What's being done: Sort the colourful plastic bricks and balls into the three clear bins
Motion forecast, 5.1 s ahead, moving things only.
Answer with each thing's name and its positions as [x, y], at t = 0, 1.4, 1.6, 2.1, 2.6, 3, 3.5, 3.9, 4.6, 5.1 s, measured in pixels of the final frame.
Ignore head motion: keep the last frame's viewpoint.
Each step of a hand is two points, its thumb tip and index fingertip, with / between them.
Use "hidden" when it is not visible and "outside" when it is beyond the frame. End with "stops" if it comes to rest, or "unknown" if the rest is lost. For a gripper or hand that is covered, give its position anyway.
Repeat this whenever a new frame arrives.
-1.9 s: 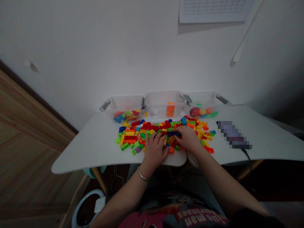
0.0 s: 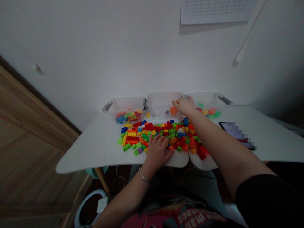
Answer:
long red brick: [168, 126] [168, 127] [168, 127] [170, 123] [165, 137] [163, 136] [127, 105] [124, 107] [122, 112] [121, 115]
left hand: [172, 149]/[170, 139] [171, 149]/[170, 139] [172, 150]/[170, 139] [171, 149]/[170, 139] [164, 142]/[160, 131] [161, 138]/[161, 133] [125, 108]/[123, 104] [125, 108]/[123, 107] [128, 108]/[126, 105] [154, 129]/[158, 126]
right hand: [172, 101]/[176, 106] [173, 128]/[172, 127] [173, 127]/[173, 127] [177, 124]/[175, 124] [173, 139]/[170, 138] [172, 139]/[170, 134] [172, 140]/[168, 136] stops

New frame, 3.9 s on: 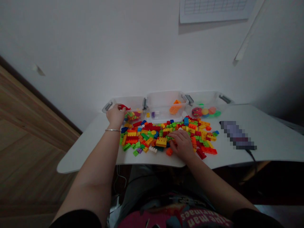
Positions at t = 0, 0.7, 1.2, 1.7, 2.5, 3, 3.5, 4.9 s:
long red brick: [123, 107] [122, 112] [120, 115] stops
long red brick: [151, 127] [151, 127] [155, 128] [154, 129] [143, 110] [128, 108] stops
left hand: [124, 108]/[123, 107] [127, 108]/[126, 105] [153, 129]/[158, 126] [151, 130]/[154, 126] [138, 116]/[138, 114] [125, 108]/[126, 105] [126, 108]/[128, 108] [152, 133]/[156, 130]

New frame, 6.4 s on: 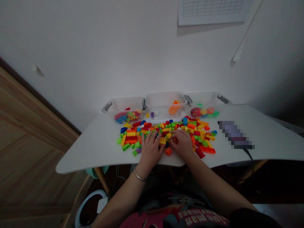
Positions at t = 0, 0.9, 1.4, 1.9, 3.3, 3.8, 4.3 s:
small yellow brick: [169, 136] [197, 101] [196, 107] [192, 113] stops
small red brick: hidden [181, 141] [181, 141] [181, 141] [180, 141] [186, 123] [178, 98]
right hand: [172, 138]/[171, 139] [200, 104]/[199, 103] [199, 105]/[199, 107] [200, 104]/[199, 103] [179, 144]/[178, 138] [182, 127]/[186, 121] [175, 103]/[177, 97]

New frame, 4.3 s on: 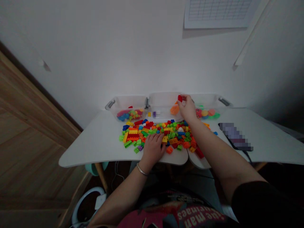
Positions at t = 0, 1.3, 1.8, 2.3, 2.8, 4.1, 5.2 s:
small red brick: [181, 98] [168, 113] stops
narrow yellow brick: [168, 130] [168, 130] [168, 129] [169, 131] [170, 132] [174, 103] hidden
right hand: [178, 102]/[180, 97] [175, 118]/[173, 114] [169, 134]/[165, 129] [169, 133]/[167, 129] [170, 134]/[167, 130] [175, 103]/[177, 103] [171, 136]/[163, 133]

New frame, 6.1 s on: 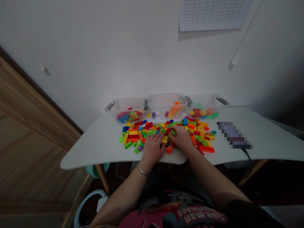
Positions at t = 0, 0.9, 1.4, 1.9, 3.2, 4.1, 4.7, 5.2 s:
small red brick: [170, 130] [179, 101] [171, 116] [171, 116] [171, 116] [171, 116] [171, 116] hidden
wide yellow brick: [164, 140] [164, 140] [164, 140] [164, 140] [164, 139] [171, 125] [175, 97] [171, 113]
right hand: [170, 133]/[169, 130] [178, 103]/[179, 101] [178, 104]/[179, 104] [176, 109]/[176, 104] [167, 141]/[164, 138] [173, 128]/[174, 125] [177, 101]/[179, 100] [177, 102]/[178, 103]

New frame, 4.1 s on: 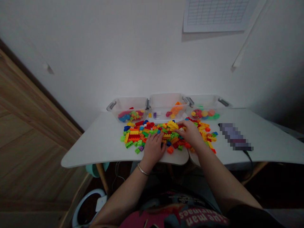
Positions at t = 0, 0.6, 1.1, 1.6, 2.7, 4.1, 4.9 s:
wide yellow brick: [173, 125] [177, 97] [172, 113] stops
small green brick: hidden hidden hidden hidden hidden [147, 116] [137, 114]
left hand: [165, 143]/[164, 134] [164, 143]/[164, 134] [164, 143]/[165, 134] [164, 143]/[165, 134] [164, 143]/[165, 134] [148, 118]/[145, 115] [138, 106]/[134, 108]
right hand: [174, 128]/[176, 125] [179, 101]/[181, 100] [179, 102]/[180, 103] [183, 110]/[183, 109] [188, 134]/[189, 132] [174, 140]/[172, 137] [174, 139]/[172, 137]

